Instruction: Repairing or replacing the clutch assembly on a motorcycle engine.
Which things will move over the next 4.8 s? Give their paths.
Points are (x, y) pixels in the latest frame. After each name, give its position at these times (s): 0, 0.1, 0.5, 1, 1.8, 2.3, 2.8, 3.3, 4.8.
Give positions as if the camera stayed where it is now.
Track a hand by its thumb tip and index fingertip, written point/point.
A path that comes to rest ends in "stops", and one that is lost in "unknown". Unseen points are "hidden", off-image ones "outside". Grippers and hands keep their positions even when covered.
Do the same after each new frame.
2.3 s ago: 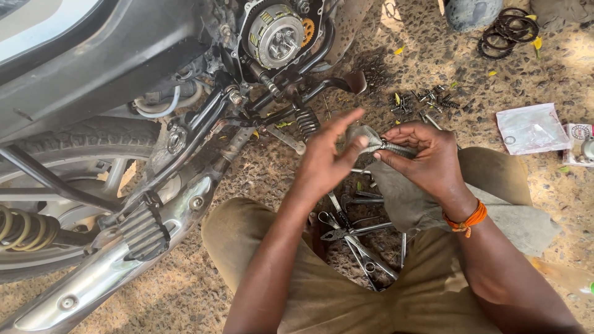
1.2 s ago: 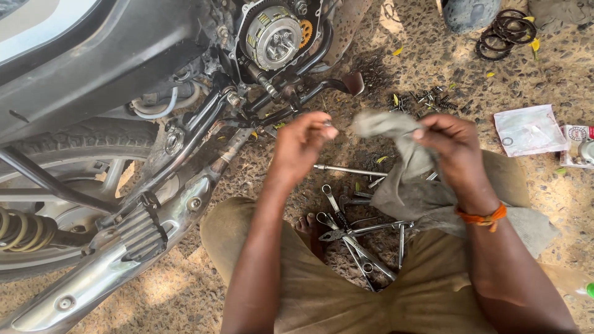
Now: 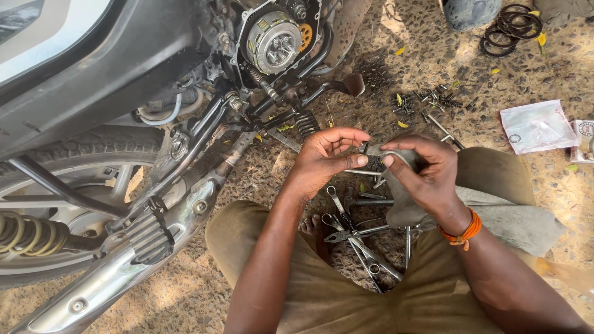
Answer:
grey cleaning rag: (416, 206) (415, 209) (468, 208) (474, 212) (471, 210) (472, 210) (480, 209) (483, 210) (474, 209)
small metal nut: (363, 147) (367, 150) (369, 154) (374, 151) (362, 145) (364, 154) (365, 154) (367, 157) (359, 144)
left hand: (365, 163)/(366, 137) (368, 165)/(369, 140) (368, 164)/(367, 144) (366, 154)/(371, 147) (357, 146)/(349, 143) (361, 169)/(377, 138) (374, 165)/(370, 147) (369, 167)/(373, 147) (364, 151)/(363, 120)
right hand: (388, 156)/(388, 147) (382, 158)/(382, 149) (377, 162)/(378, 149) (381, 155)/(380, 142) (367, 164)/(371, 146) (376, 163)/(379, 149) (381, 161)/(380, 149) (381, 159)/(382, 142) (375, 158)/(368, 148)

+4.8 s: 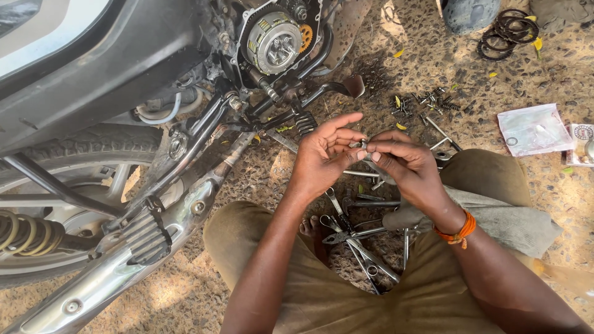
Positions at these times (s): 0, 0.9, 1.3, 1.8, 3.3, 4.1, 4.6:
grey cleaning rag: (473, 210) (466, 207) (469, 208) (469, 210) (467, 208) (418, 212) (425, 216)
small metal nut: (358, 145) (359, 144) (355, 140) (353, 142) (357, 140) (354, 135) (356, 132)
left hand: (363, 152)/(362, 121) (357, 145)/(359, 132) (357, 150)/(356, 119) (358, 154)/(362, 133) (357, 149)/(357, 136) (352, 147)/(350, 114) (356, 147)/(356, 118)
right hand: (374, 159)/(367, 149) (366, 168)/(360, 147) (373, 166)/(366, 143) (368, 172)/(359, 148) (371, 173)/(361, 145) (391, 144)/(385, 130) (433, 137)/(417, 163)

